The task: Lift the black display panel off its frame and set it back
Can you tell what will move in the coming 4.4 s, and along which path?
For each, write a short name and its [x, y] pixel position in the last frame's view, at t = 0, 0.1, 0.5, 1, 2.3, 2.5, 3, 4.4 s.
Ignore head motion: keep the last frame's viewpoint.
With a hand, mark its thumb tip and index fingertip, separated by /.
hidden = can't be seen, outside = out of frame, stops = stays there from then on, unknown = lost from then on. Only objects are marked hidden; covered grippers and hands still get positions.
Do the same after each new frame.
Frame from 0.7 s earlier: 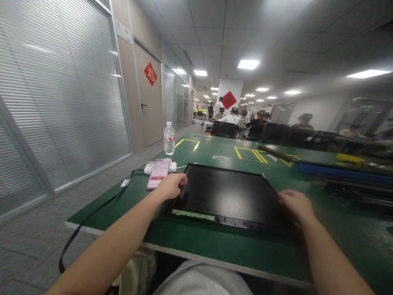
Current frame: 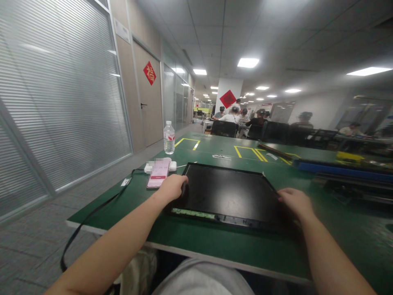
left hand: [178, 186]/[187, 184] [178, 186]/[187, 185] [176, 187]/[185, 187] [176, 186]/[183, 187] [183, 180]/[188, 171] [184, 179]/[186, 170] [186, 176]/[186, 169] [188, 177]/[190, 173]

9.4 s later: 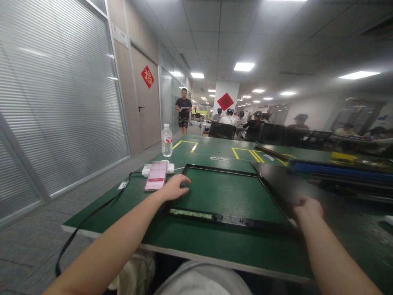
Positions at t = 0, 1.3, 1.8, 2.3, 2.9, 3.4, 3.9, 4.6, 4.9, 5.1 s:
black display panel: [292, 187] [245, 175] [234, 178] [223, 179] [218, 178] [222, 183] [227, 188] stops
left hand: [189, 189]/[192, 185] [183, 168]/[186, 170] [183, 171]/[184, 170] [182, 170]/[183, 166] [179, 169]/[182, 163] [188, 177]/[186, 170] [190, 182]/[188, 176] stops

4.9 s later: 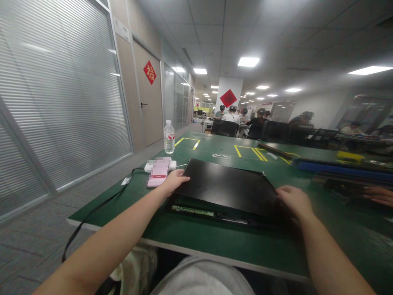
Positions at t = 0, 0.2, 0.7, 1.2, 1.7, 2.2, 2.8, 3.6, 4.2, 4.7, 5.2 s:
left hand: [193, 179]/[191, 174] [193, 179]/[191, 174] [193, 179]/[192, 173] [193, 178]/[192, 173] [191, 178]/[193, 170] [191, 179]/[191, 175] [190, 184]/[187, 181] [188, 185]/[187, 181] [191, 199]/[197, 183] [188, 208]/[199, 187] [188, 187]/[191, 179]

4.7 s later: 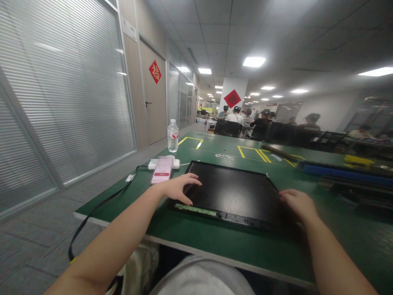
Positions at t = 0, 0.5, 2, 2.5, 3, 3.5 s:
left hand: [190, 207]/[202, 186] [191, 186]/[194, 178] [189, 173]/[189, 165] [192, 171]/[189, 164] [191, 175]/[194, 170] [194, 171]/[194, 171]

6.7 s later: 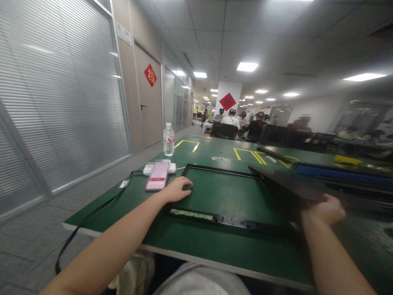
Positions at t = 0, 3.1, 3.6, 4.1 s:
black display panel: hidden hidden [239, 178] [226, 177]
left hand: [191, 192]/[194, 187] [186, 166]/[191, 171] [185, 167]/[192, 167] [177, 164]/[180, 160]

